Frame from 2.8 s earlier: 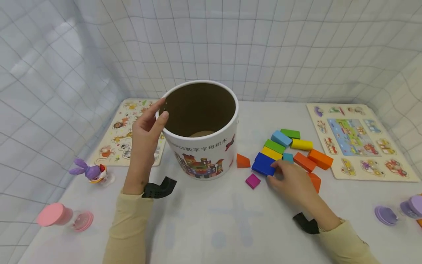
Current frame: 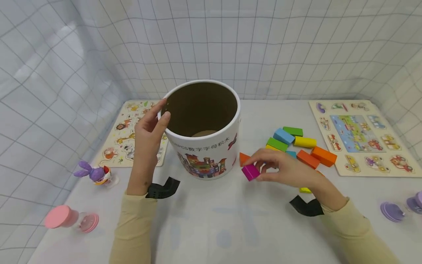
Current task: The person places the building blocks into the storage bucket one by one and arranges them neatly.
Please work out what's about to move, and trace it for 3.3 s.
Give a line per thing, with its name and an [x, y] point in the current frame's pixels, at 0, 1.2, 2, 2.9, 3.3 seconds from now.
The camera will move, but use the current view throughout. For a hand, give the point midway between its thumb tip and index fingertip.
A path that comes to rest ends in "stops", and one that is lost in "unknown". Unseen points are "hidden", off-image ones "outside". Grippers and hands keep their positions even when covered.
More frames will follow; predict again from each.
orange trapezoid block: [244, 159] [244, 159] [244, 159] [237, 95] [204, 98]
right hand: [243, 170] [216, 107] [235, 160] [230, 97] [195, 98]

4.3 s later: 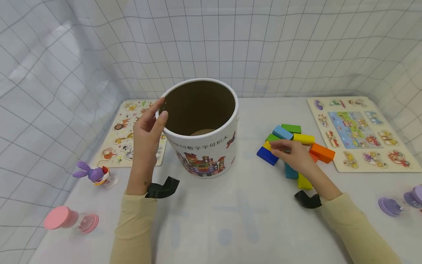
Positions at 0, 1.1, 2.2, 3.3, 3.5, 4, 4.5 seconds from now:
long teal block: [291, 170] [291, 170] [291, 170] [291, 170] [290, 165] [289, 166] [246, 108]
right hand: [264, 147] [256, 149] [188, 108] [277, 165] [277, 167] [278, 164] [238, 102]

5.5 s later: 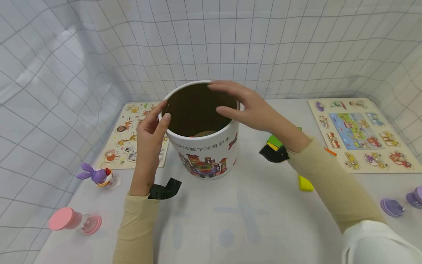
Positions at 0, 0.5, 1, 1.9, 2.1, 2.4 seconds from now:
bright yellow rectangular block: [305, 183] [305, 183] [301, 173] [208, 95] [197, 100] [198, 108]
right hand: [209, 101] [297, 174] [288, 175] [201, 92] [189, 97] [186, 107]

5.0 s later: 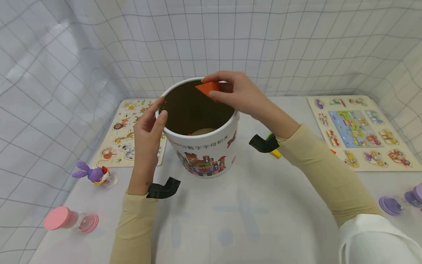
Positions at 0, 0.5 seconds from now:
right hand: [199, 90] [214, 89]

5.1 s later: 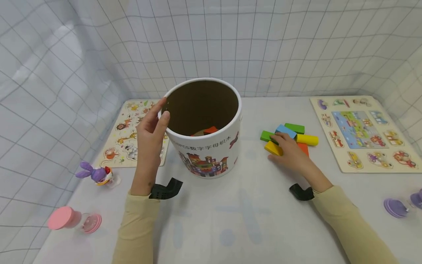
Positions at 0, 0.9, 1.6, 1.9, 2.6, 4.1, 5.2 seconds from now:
green rectangular block: [269, 137] [262, 142] stops
right hand: [263, 146] [255, 147] [255, 153] [255, 154] [258, 149] [234, 99] [257, 144]

